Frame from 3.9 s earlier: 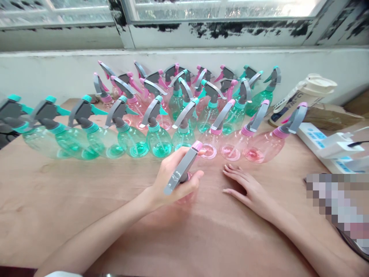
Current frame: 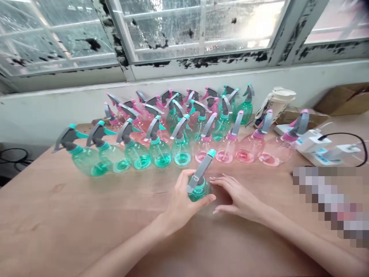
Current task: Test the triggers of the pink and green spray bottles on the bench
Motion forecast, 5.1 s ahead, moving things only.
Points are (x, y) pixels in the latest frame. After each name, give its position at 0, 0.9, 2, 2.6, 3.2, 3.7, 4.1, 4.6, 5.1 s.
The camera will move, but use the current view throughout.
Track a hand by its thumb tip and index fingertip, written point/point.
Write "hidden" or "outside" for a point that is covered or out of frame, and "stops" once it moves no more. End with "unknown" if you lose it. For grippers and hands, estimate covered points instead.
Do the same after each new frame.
green spray bottle: (199, 183) (193, 177) stops
left hand: (214, 195)/(200, 175) (197, 170)/(203, 156) (198, 167)/(201, 152) (198, 166)/(201, 153) (198, 168)/(202, 155) (197, 168)/(202, 152) (197, 168)/(202, 152) (198, 166)/(202, 164) (198, 166)/(200, 151)
right hand: (214, 213)/(210, 184) (218, 188)/(215, 174) (221, 187)/(216, 176) stops

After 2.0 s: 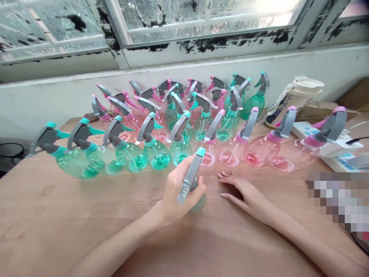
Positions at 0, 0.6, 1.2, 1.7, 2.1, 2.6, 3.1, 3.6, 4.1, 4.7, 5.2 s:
left hand: (200, 177)/(204, 159) (200, 176)/(205, 160) (200, 179)/(206, 164) (199, 179)/(206, 160) (199, 179)/(206, 160) (200, 178)/(205, 176) (200, 177)/(204, 159) (201, 178)/(204, 158) (203, 177)/(206, 161) stops

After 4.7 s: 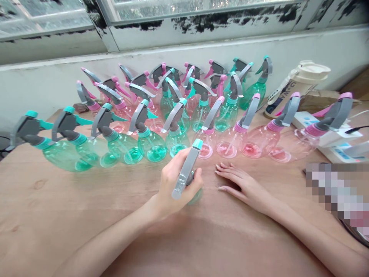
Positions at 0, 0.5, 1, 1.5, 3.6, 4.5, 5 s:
green spray bottle: (191, 182) (191, 182) (190, 185) (191, 183) (32, 161) stops
green spray bottle: (59, 152) (59, 152) (59, 152) (59, 152) (59, 152) (52, 189) (157, 211)
left hand: (197, 170)/(201, 152) (197, 170)/(202, 151) (201, 169)/(202, 169) (200, 171)/(203, 154) outside (49, 182)/(42, 180) (161, 212)/(153, 200)

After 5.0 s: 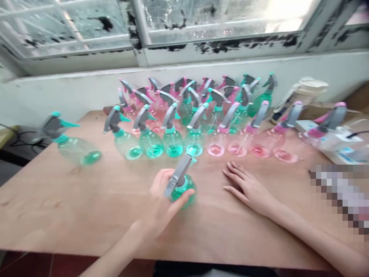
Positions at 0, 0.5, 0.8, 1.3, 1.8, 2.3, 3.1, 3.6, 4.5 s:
green spray bottle: (183, 189) (224, 176) (228, 170) (222, 165) (220, 164) (220, 164) (210, 168) stops
left hand: (187, 189)/(179, 180) (229, 178)/(216, 151) (242, 177)/(237, 142) (230, 155)/(232, 146) (227, 153)/(230, 142) (227, 152)/(229, 143) (220, 153)/(218, 152) (214, 156)/(218, 147) (215, 154)/(218, 152)
right hand: (227, 187)/(223, 172) (237, 187)/(229, 172) (236, 187)/(229, 172) (237, 187)/(229, 172) (237, 187)/(229, 172) (234, 186)/(227, 172) (221, 187)/(214, 173) stops

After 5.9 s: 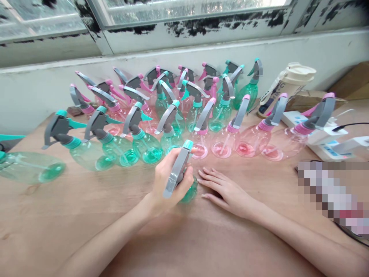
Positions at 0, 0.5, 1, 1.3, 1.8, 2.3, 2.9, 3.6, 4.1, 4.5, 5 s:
green spray bottle: (184, 183) (185, 182) (185, 183) (185, 183) (185, 183) (177, 184) (49, 204) (58, 168) (53, 160) stops
left hand: (189, 167)/(193, 159) (191, 168)/(194, 160) (191, 168)/(194, 159) (191, 167)/(194, 161) (197, 173)/(192, 153) (185, 185)/(178, 171) (39, 198)/(37, 194) (48, 161)/(45, 157) outside (28, 171)/(11, 167) (84, 161)/(64, 152)
right hand: (206, 196)/(196, 180) (205, 197)/(196, 180) (205, 196)/(196, 180) (205, 197)/(196, 181) (205, 197)/(196, 181) (204, 197)/(195, 183) (129, 230)/(120, 220) (105, 226)/(97, 217) (105, 226)/(95, 217) (103, 226)/(96, 217) (100, 230)/(96, 217)

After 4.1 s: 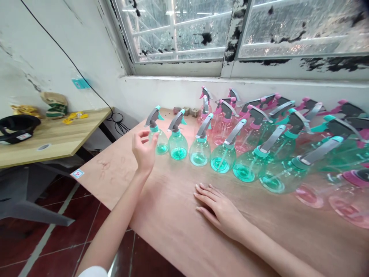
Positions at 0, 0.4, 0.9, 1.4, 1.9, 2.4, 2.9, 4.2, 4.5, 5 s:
green spray bottle: (200, 148) (200, 148) (200, 148) (195, 173) (323, 238) outside (368, 242) outside outside outside
left hand: (159, 134)/(151, 130) (162, 138)/(152, 131) (206, 147)/(194, 134) (208, 177)/(189, 165) (347, 260)/(327, 224) outside outside outside outside outside
right hand: (200, 208)/(192, 196) (199, 208)/(193, 196) (199, 210)/(194, 196) (271, 234)/(258, 213) (331, 250)/(311, 224) (346, 250)/(325, 224) (346, 250)/(326, 224) (351, 254)/(330, 226) stops

